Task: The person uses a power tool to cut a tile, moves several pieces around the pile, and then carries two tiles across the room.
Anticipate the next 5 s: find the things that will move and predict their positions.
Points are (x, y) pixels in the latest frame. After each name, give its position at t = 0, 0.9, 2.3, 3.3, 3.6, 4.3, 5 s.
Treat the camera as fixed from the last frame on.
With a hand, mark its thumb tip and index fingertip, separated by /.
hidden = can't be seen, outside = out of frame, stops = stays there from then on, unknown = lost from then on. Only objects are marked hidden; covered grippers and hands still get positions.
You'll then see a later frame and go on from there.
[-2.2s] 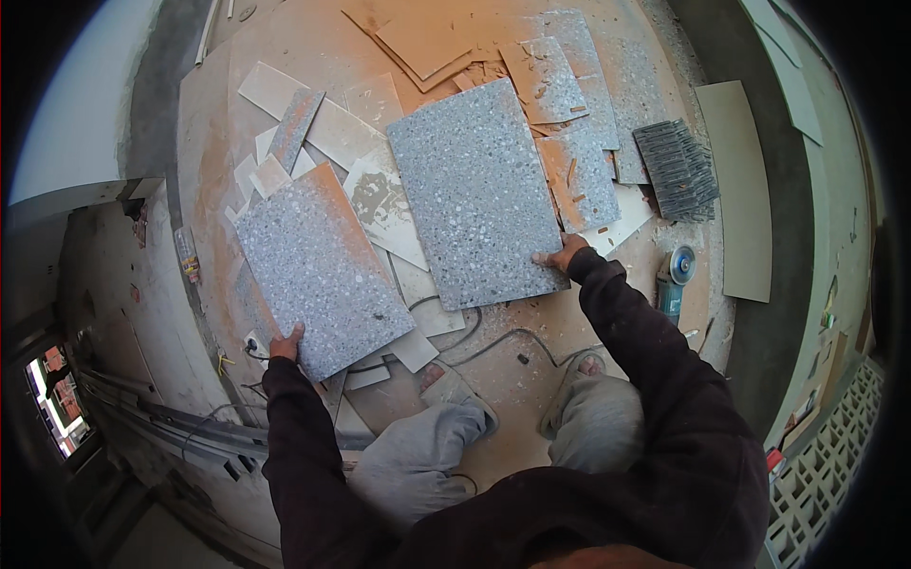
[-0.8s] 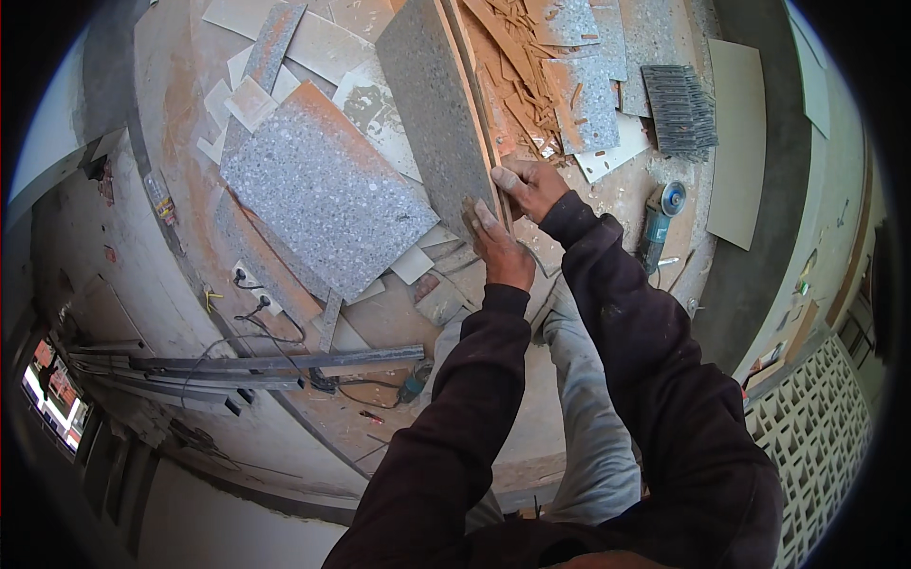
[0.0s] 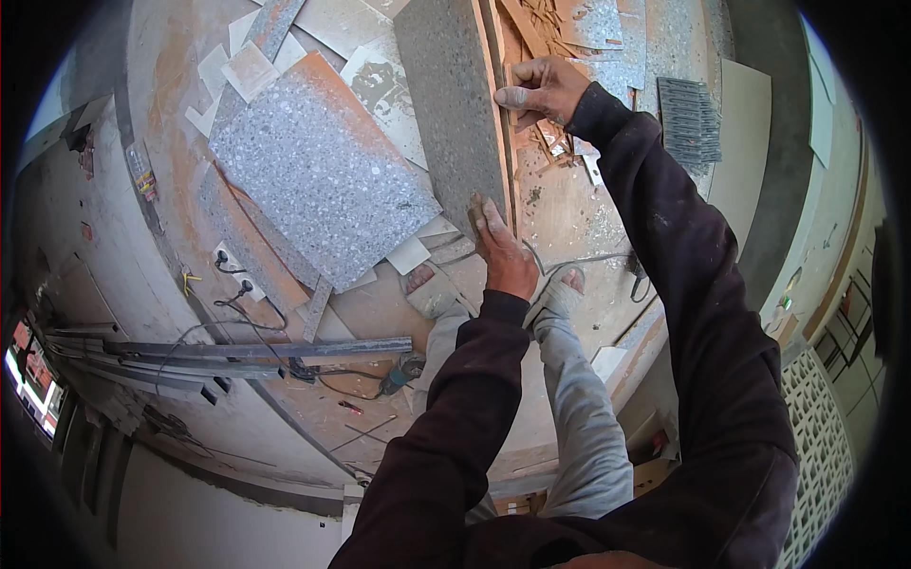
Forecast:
large grey terrazzo tile: (455, 107) (497, 104) stops
teal angle grinder: (666, 230) (666, 230) (566, 209) (576, 104) (563, 92) (570, 94) (565, 107)
left hand: (516, 248)/(485, 203) (553, 203)/(528, 169) (500, 207)/(500, 205) (486, 144)/(426, 97) (471, 146)/(423, 99) (469, 145)/(424, 99) (481, 147)/(423, 99)
right hand: (499, 98)/(504, 103) (549, 151)/(547, 158) (550, 296)/(540, 276) (549, 149)/(563, 132) (537, 147)/(553, 127) (539, 146)/(552, 131) (539, 161)/(552, 138)

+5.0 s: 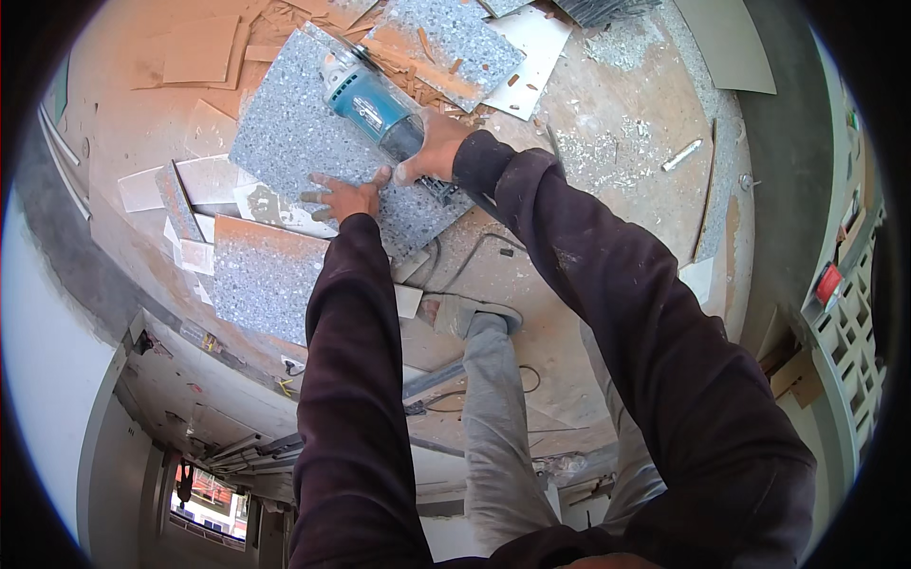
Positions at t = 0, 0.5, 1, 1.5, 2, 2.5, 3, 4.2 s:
large grey terrazzo tile: (339, 142) (339, 142) (339, 142) (339, 142) (339, 142) (339, 142) (339, 142) (361, 171)
grey terrazzo tile with orange-dusted edge: (268, 276) (268, 276) (268, 276) (268, 276) (268, 276) (268, 276) (268, 276) (296, 276)
teal angle grinder: (374, 108) (412, 134) (457, 169) (482, 190) (487, 231) (637, 201) (652, 144) (646, 148)
left hand: (391, 173)/(311, 179) (386, 173)/(309, 180) (387, 170)/(308, 179) (376, 174)/(307, 175) (510, 224)/(512, 206) (646, 235)/(621, 197) (486, 346)/(473, 332) (320, 321)/(315, 332)
right hand: (406, 176)/(423, 125) (435, 206)/(449, 154) (475, 234)/(486, 183) (486, 257)/(499, 204) (561, 308)/(558, 223) (637, 274)/(627, 224) (622, 175)/(655, 170) (469, 145)/(490, 118)

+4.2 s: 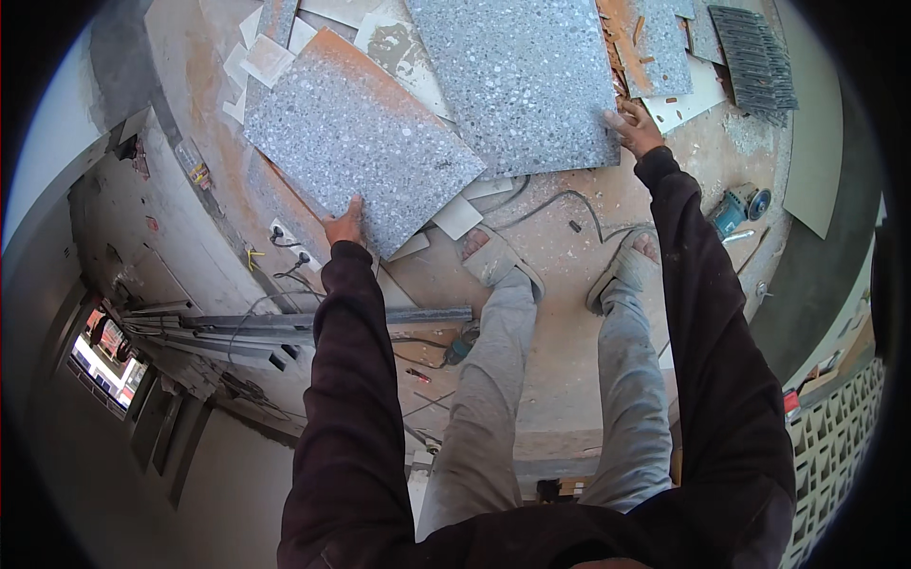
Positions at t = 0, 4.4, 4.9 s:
large grey terrazzo tile: (522, 78) hidden (229, 437)

